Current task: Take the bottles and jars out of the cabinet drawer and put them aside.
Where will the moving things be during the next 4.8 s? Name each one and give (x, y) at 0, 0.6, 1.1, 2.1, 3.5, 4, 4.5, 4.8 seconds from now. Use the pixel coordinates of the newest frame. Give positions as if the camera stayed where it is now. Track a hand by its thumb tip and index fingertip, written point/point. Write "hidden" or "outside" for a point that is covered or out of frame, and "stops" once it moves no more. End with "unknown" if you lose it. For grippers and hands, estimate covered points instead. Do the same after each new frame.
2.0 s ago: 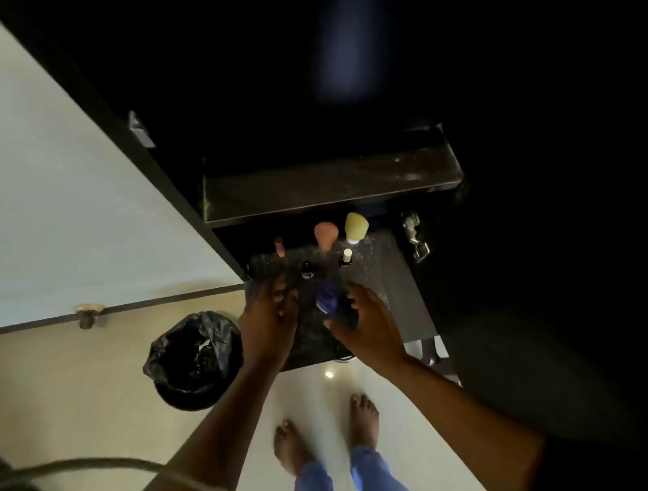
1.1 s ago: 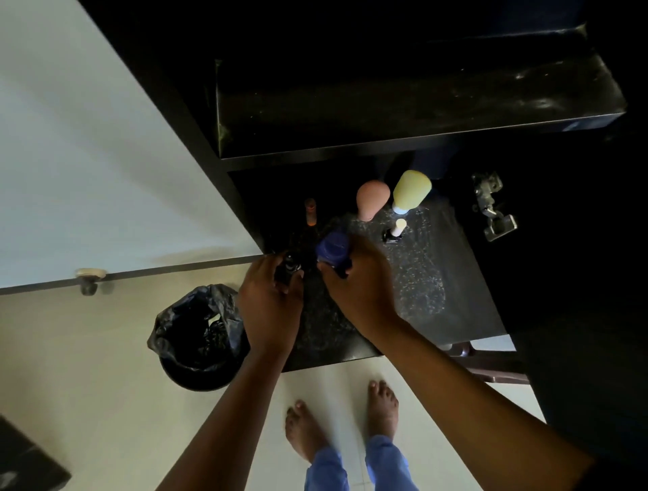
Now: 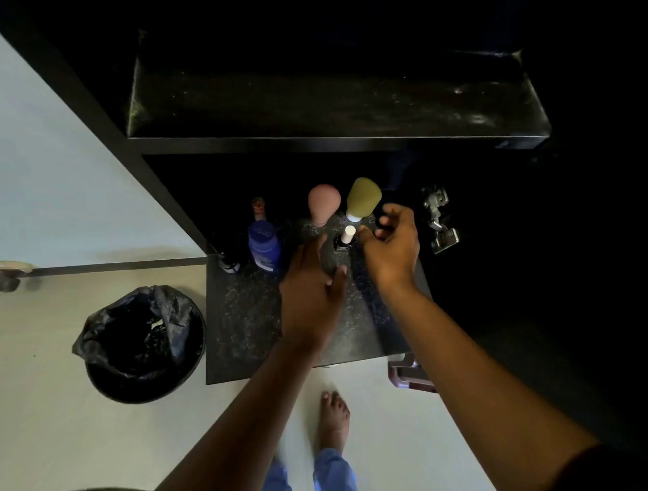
white-capped nail polish bottle: (345, 238) (342, 254) (257, 301) (231, 293) stops
yellow squeeze bottle: (362, 198) (366, 211) (297, 278) (270, 290) stops
pink squeeze bottle: (324, 203) (324, 203) (324, 203) (324, 203) (341, 214) (366, 272) (305, 327) (281, 324)
small orange tube: (258, 210) (258, 210) (258, 210) (258, 210) hidden (340, 257) (242, 340) (227, 330)
left hand: (342, 265)/(323, 234) (347, 262)/(341, 248) (260, 307)/(255, 290) (191, 302)/(199, 291) unknown
right hand: (359, 230)/(382, 210) (355, 228)/(368, 218) (297, 295)/(305, 277) (339, 288)/(336, 268) (331, 225)/(339, 212) (349, 283)/(364, 264) (298, 342)/(304, 314) (279, 337)/(282, 310)

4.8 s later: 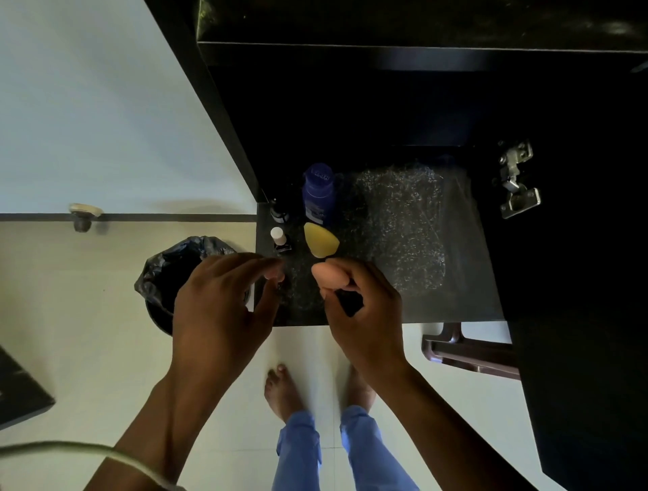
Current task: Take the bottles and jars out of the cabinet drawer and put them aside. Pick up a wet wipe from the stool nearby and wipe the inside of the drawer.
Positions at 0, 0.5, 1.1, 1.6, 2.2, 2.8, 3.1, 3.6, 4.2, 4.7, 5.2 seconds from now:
left hand: (272, 283)/(281, 269) (277, 287)/(282, 270) (274, 291)/(265, 232) unknown
right hand: (326, 290)/(331, 262) (320, 291)/(327, 265) (383, 323)/(396, 279) unknown

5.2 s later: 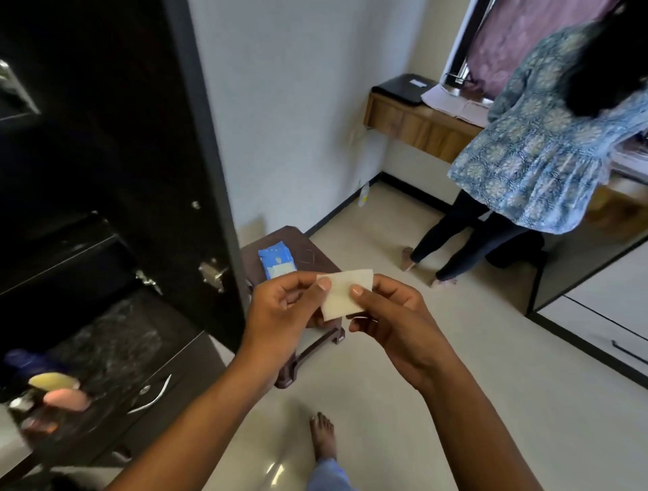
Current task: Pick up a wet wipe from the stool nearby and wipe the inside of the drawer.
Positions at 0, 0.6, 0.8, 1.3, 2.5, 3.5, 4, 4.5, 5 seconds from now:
folded white wet wipe: (345, 293) (146, 364) (116, 361) (110, 296) (129, 290) (107, 297) (114, 316) (138, 309) (142, 307)
left hand: (323, 282)/(330, 281) (125, 362)/(128, 354) (95, 360)/(100, 363) (131, 353)/(103, 337) (143, 372)/(122, 364) (149, 360)/(123, 355) (148, 362)/(116, 352) (150, 365)/(120, 361) (158, 369)/(115, 357)
right hand: (357, 290)/(344, 284) (146, 364)/(149, 353) (121, 353)/(129, 348) (114, 295)/(110, 294) (123, 308)/(136, 301) (102, 315)/(114, 300) (106, 339)/(121, 320) (121, 337)/(145, 314) (127, 334)/(149, 310)

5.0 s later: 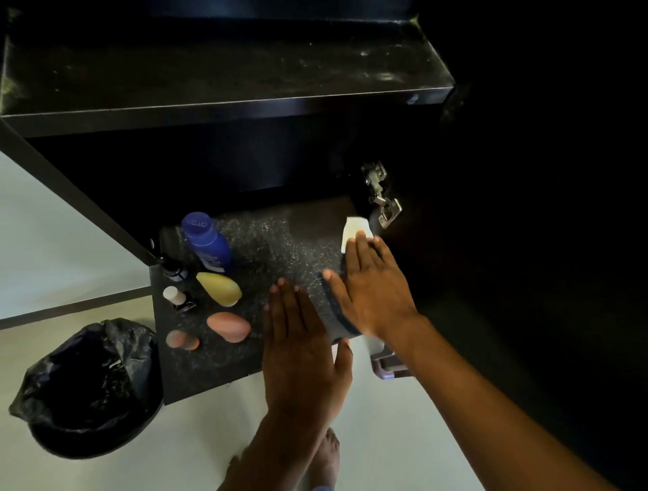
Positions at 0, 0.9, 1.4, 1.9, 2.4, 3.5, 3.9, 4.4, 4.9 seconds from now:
folded white wet wipe: (356, 234) (346, 292) (336, 283) (317, 288) (290, 218) (266, 206) (332, 282) (320, 325) (284, 341)
left hand: (342, 345)/(295, 290) (345, 417)/(309, 349) (336, 415)/(305, 348) (341, 421)/(307, 348) (347, 433)/(291, 352) (331, 428)/(287, 360) (326, 423)/(284, 359) (318, 418)/(273, 354) (300, 403)/(265, 359)
right hand: (328, 269)/(352, 239) (332, 344)/(338, 299) (327, 332)/(332, 293) (320, 337)/(316, 299) (285, 251)/(287, 223) (261, 239)/(263, 208) (327, 323)/(332, 294) (327, 375)/(325, 333) (299, 396)/(292, 355)

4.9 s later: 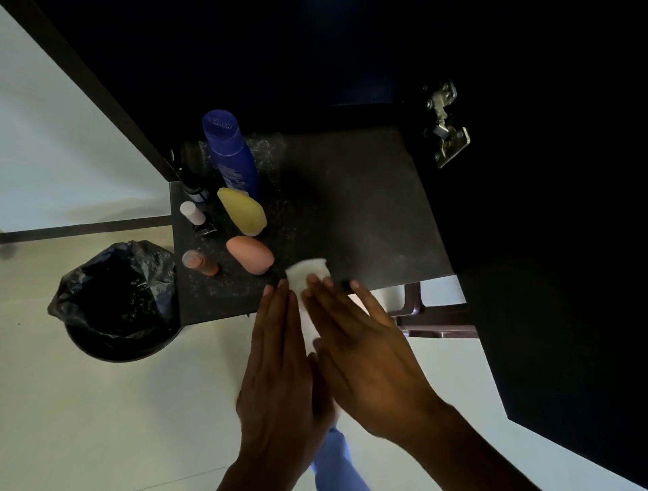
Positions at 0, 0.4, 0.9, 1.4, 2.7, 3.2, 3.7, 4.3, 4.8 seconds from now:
folded white wet wipe: (308, 280) (310, 192) (323, 139) (327, 179) (378, 262) (301, 157) (325, 216) (293, 174) (317, 267)
left hand: (320, 345)/(287, 296) (326, 360)/(301, 295) (324, 365)/(301, 296) (322, 364)/(298, 297) (323, 365)/(302, 298) (322, 363)/(302, 298) (325, 360)/(304, 297) (319, 354)/(298, 296) (299, 353)/(282, 304)
right hand: (319, 339)/(315, 297) (307, 237)/(311, 202) (309, 181)/(321, 147) (314, 223)/(324, 185) (356, 316)/(374, 274) (297, 199)/(303, 167) (330, 256)/(328, 229) (302, 221)/(299, 189) (313, 323)/(318, 279)

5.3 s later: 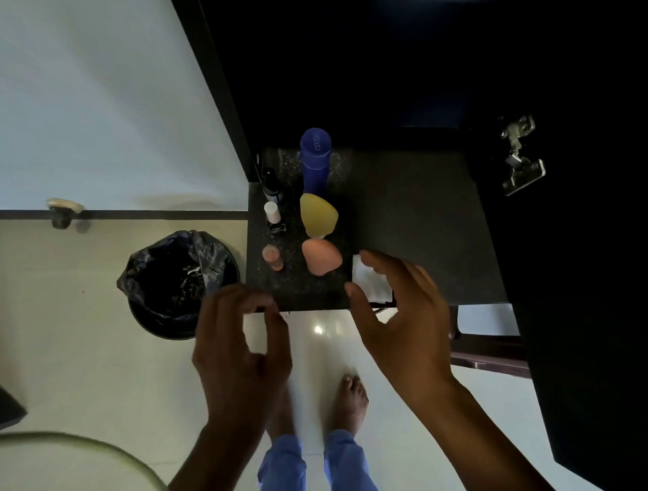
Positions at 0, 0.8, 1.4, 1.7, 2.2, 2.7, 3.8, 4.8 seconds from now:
white-capped nail polish bottle: (274, 218) (274, 218) (274, 218) (274, 218) (274, 218) (274, 218) (276, 222) (420, 182)
yellow squeeze bottle: (318, 216) (318, 216) (318, 216) (318, 216) (318, 216) (318, 216) (319, 216) (484, 181)
pink squeeze bottle: (321, 256) (322, 255) (467, 174) (475, 144) (470, 146) stops
small orange tube: (272, 257) (279, 257) (418, 199) (426, 154) (432, 147) stops
left hand: (268, 310)/(266, 303) (284, 264)/(278, 253) (420, 204)/(423, 194) (430, 150)/(428, 141) (436, 143)/(429, 138) (425, 215)/(431, 197) (279, 229)/(269, 213) (422, 188)/(417, 172)
right hand: (348, 285)/(369, 255) (315, 267)/(328, 246) (445, 189)/(465, 180) (455, 157)/(469, 158) (449, 159)/(467, 157) (446, 224)/(464, 206) (312, 229)/(326, 212) (461, 194)/(486, 185)

